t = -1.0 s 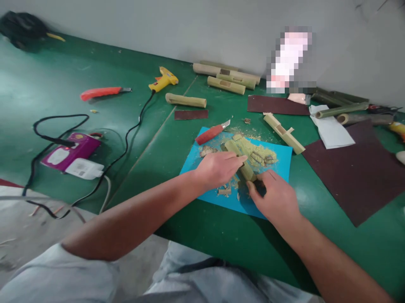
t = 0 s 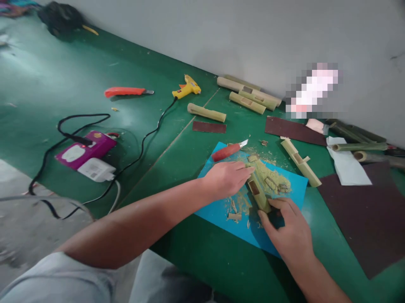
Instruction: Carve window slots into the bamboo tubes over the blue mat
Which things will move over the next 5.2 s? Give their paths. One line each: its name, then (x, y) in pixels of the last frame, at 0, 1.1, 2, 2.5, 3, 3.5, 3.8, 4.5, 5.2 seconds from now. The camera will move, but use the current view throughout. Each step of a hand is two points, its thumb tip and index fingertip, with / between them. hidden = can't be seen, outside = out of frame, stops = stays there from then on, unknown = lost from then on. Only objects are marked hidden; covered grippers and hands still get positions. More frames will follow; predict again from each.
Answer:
right hand: (262, 209)/(268, 203) (264, 207)/(272, 201) (266, 206)/(273, 206) (265, 207)/(273, 207) (263, 210)/(271, 209) (262, 209)/(270, 212) stops

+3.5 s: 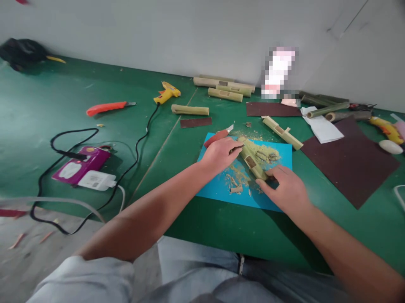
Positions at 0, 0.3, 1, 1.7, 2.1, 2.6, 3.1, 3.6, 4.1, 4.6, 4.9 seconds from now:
left hand: (239, 149)/(243, 146) (244, 155)/(247, 154) (241, 155)/(245, 153) (241, 155)/(247, 152) (240, 153)/(245, 152) (243, 155)/(247, 154) (242, 157)/(248, 153) (241, 154)/(246, 151) (243, 155)/(247, 152) (241, 154)/(245, 152) (242, 159)/(247, 154)

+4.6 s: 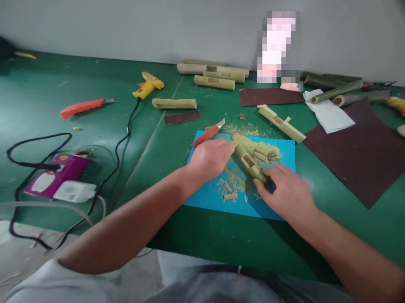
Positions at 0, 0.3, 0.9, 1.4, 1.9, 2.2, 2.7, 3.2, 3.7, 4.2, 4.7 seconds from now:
small piece of dark sandpaper: hidden hidden hidden hidden hidden hidden hidden (228, 149) (232, 151) (236, 148) hidden
right hand: (258, 178)/(264, 182) (259, 179)/(264, 183) (259, 179)/(265, 182) (259, 179)/(264, 182) (258, 180)/(264, 182) (259, 179)/(266, 184) (259, 179)/(266, 184) (265, 179)/(268, 179) (256, 172)/(259, 173) (250, 170)/(257, 171) (250, 170)/(256, 171)

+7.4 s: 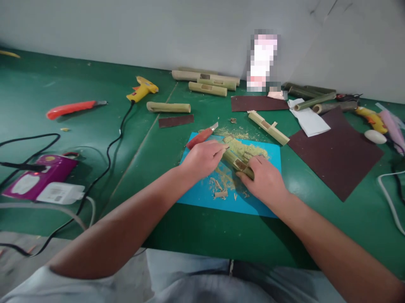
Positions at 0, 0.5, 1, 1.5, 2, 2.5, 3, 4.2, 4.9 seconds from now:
left hand: (221, 151)/(227, 150) (221, 147)/(228, 145) (223, 148)/(229, 144) (223, 153)/(229, 147) (225, 153)/(229, 147) (225, 152)/(230, 147) (224, 154)/(229, 147) (225, 150)/(230, 147) (226, 161)/(232, 154)

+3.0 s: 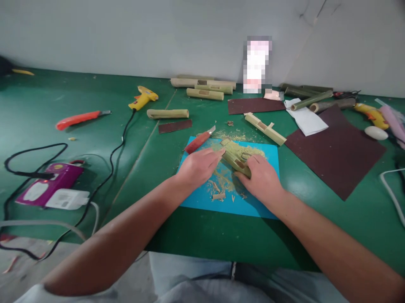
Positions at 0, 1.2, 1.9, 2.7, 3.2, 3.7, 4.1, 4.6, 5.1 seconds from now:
left hand: (222, 156)/(227, 149) (223, 152)/(228, 149) (224, 163)/(230, 156) (221, 159)/(228, 152) (221, 155)/(228, 150) (220, 156)/(226, 149) (219, 155)/(225, 150) (220, 153)/(226, 151) (228, 169)/(235, 162)

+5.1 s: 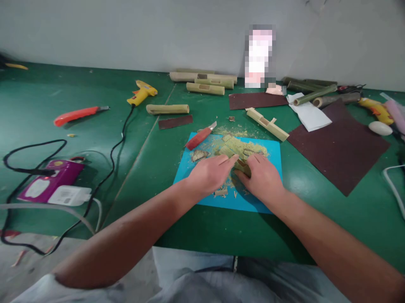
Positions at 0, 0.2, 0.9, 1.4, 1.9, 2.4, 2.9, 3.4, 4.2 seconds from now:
left hand: (229, 165)/(235, 158) (229, 163)/(236, 155) (230, 162)/(236, 156) (231, 163)/(237, 156) (230, 161)/(236, 157) (230, 162)/(237, 157) (232, 161)/(237, 155) (223, 151)/(230, 146) (220, 149)/(227, 144)

